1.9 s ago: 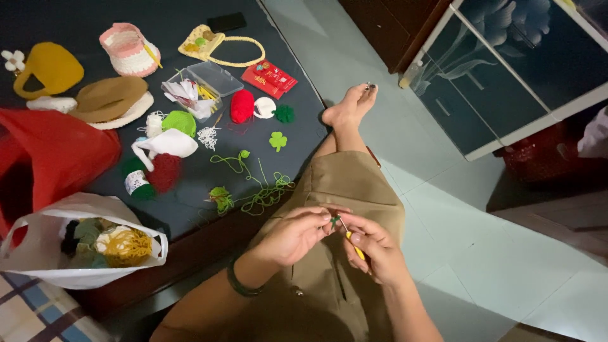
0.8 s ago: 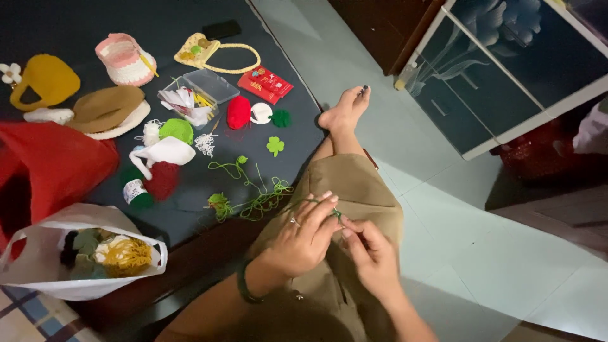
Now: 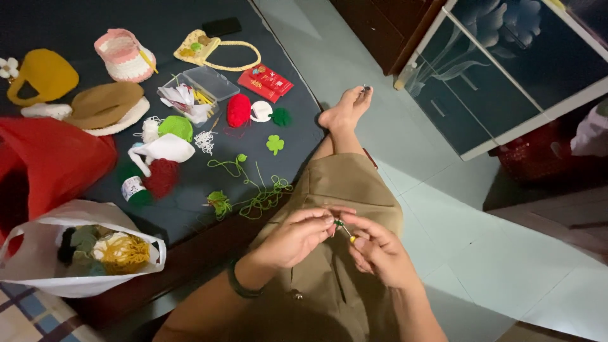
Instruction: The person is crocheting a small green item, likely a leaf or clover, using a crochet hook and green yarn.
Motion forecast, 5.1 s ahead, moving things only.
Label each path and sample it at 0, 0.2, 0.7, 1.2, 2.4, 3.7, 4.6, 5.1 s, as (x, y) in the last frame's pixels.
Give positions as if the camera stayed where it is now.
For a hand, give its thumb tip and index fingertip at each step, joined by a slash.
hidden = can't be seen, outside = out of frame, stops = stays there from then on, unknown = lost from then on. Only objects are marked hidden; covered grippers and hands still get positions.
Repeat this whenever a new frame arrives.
left hand: (325, 221)/(330, 228) (326, 220)/(329, 230) (336, 224)/(345, 211) (323, 212)/(339, 205) (322, 215)/(339, 213) (328, 219)/(333, 221) (331, 232)/(329, 232) (342, 224)/(340, 218)
right hand: (358, 243)/(345, 218) (358, 238)/(342, 216) (355, 237)/(345, 225) (353, 240)/(368, 204) (357, 247)/(363, 209) (361, 243)/(346, 217) (365, 254)/(346, 237) (350, 240)/(350, 225)

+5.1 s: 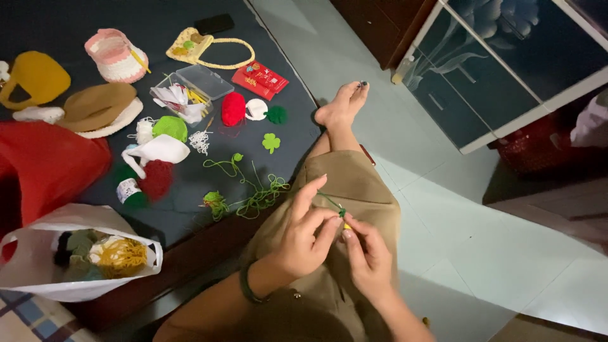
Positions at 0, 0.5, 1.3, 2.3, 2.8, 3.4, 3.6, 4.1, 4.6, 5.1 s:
yellow-handled crochet hook: (347, 228) (358, 238) (354, 245) (361, 236) (362, 236) (358, 244) (358, 243) (350, 235) (347, 230) (357, 237)
small dark green crochet piece: (341, 214) (340, 222) (341, 222) (332, 222) (333, 224) (340, 227) (341, 228) (337, 220) (339, 220) (343, 223)
left hand: (339, 222)/(335, 216) (327, 218)/(345, 214) (334, 225)/(335, 224) (319, 215)/(336, 215) (319, 218)/(336, 219) (327, 221)/(333, 224) (329, 223)/(335, 224) (334, 230)/(329, 229) (335, 227)/(334, 233) (331, 219)/(338, 220)
right hand: (347, 238)/(347, 222) (361, 246)/(352, 228) (357, 237)/(347, 221) (359, 244)/(375, 204) (361, 240)/(375, 209) (360, 243)/(343, 223) (360, 246)/(345, 225) (359, 250)/(344, 231) (352, 244)/(346, 225) (361, 243)/(350, 216)

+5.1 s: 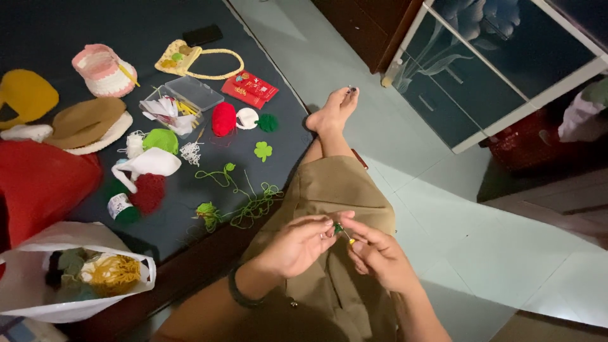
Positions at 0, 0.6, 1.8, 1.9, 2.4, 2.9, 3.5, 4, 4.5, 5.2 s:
yellow-handled crochet hook: (352, 241) (355, 260) (365, 250) (366, 252) (357, 251) (355, 215) (359, 203) (361, 209) stops
small dark green crochet piece: (337, 228) hidden (332, 242) (332, 243) (335, 244) (339, 200) (340, 177) (342, 183) stops
left hand: (325, 225)/(331, 226) (329, 237)/(346, 223) (320, 232)/(317, 244) (321, 233)/(315, 245) (327, 235)/(347, 238) (335, 190)/(331, 201) (337, 167)/(330, 178) (337, 173)/(331, 183) (342, 172)/(335, 184) (339, 176)/(334, 186)
right hand: (356, 248)/(344, 221) (349, 248)/(342, 237) (364, 258)/(370, 216) (366, 258)/(369, 215) (364, 258)/(347, 229) (363, 213)/(348, 190) (359, 190)/(348, 168) (359, 196)/(349, 173) stops

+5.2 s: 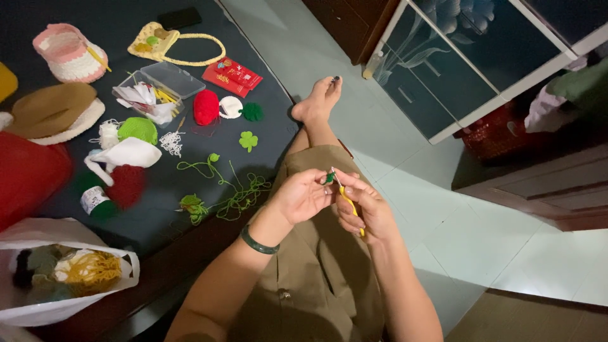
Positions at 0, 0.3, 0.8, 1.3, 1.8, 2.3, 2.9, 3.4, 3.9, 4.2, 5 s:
yellow-handled crochet hook: (349, 201) (349, 206) (354, 228) (348, 211) (346, 216) (351, 224) (357, 241) (352, 224) (357, 227) (360, 233) (355, 234)
small dark green crochet piece: (330, 178) (330, 183) (332, 214) (335, 195) (334, 204) (336, 209) (334, 222) (333, 211) (328, 220) (329, 224) (333, 228)
left hand: (326, 168)/(321, 179) (332, 166)/(328, 174) (326, 208)/(322, 218) (331, 199)/(330, 197) (328, 210)/(325, 219) (325, 206)/(335, 213) (331, 214)/(343, 205) (323, 208)/(343, 189) (318, 210)/(338, 208) (320, 214)/(344, 216) (325, 217)/(326, 228)
right hand: (349, 190)/(338, 168) (350, 197)/(340, 173) (357, 237)/(340, 219) (351, 223)/(342, 206) (355, 226)/(342, 207) (357, 229)/(341, 202) (351, 231)/(341, 217) (348, 230)/(360, 200) (358, 233)/(367, 199) (359, 240)/(368, 199) (360, 240)/(344, 214)

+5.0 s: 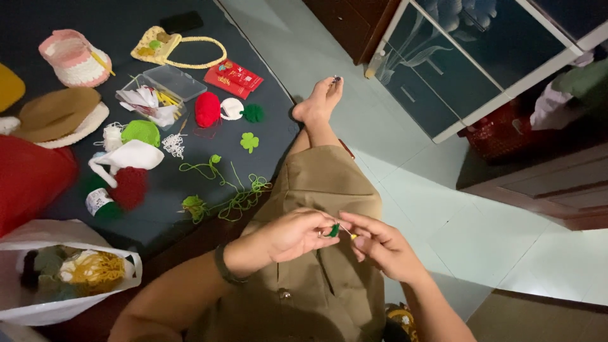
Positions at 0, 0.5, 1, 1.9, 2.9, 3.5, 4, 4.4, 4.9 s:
yellow-handled crochet hook: (354, 237) (353, 232) (354, 230) (350, 217) (354, 242) (357, 233) (360, 239) (363, 243) (364, 244)
small dark green crochet piece: (333, 231) (333, 220) (333, 218) (343, 208) (336, 226) (338, 220) (331, 233) stops
left hand: (324, 220)/(325, 231) (329, 215)/(332, 225) (332, 207)/(348, 213) (344, 218)/(342, 215) (331, 225)/(337, 216) (328, 214)/(324, 230) (323, 219)/(333, 228) (327, 227)/(347, 232) (325, 225)/(345, 232)
right hand: (360, 243)/(343, 217) (358, 235)/(342, 209) (357, 233)/(342, 206) (348, 228)/(348, 214) (358, 243)/(343, 228) (351, 239)/(368, 210) (365, 239)/(372, 220) (363, 248)/(373, 216) (367, 246)/(373, 216)

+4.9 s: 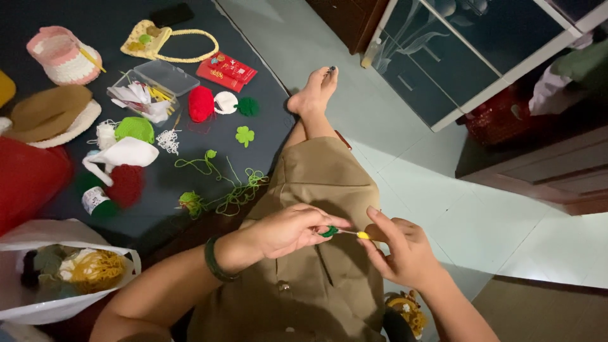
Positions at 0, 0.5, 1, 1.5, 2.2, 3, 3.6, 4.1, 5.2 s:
yellow-handled crochet hook: (363, 236) (358, 240) (355, 233) (351, 220) (355, 228) (355, 242) (343, 211) (335, 214) (349, 227)
small dark green crochet piece: (330, 231) (336, 229) (336, 224) (339, 206) (333, 215) (334, 207) (335, 201) (328, 205) (328, 219)
left hand: (323, 219)/(343, 225) (328, 216)/(338, 222) (329, 213)/(353, 214) (339, 214)/(337, 206) (320, 205)/(342, 196) (331, 222)/(344, 213) (331, 208)/(326, 209) (320, 210)/(323, 206) (315, 214)/(330, 216)
right hand: (366, 237)/(371, 208) (365, 244)/(346, 216) (360, 241)/(347, 222) (354, 229)/(346, 219) (355, 238)/(342, 218) (351, 235)/(340, 227) (346, 221)/(338, 194) (339, 222)/(328, 195) (349, 232)/(350, 223)

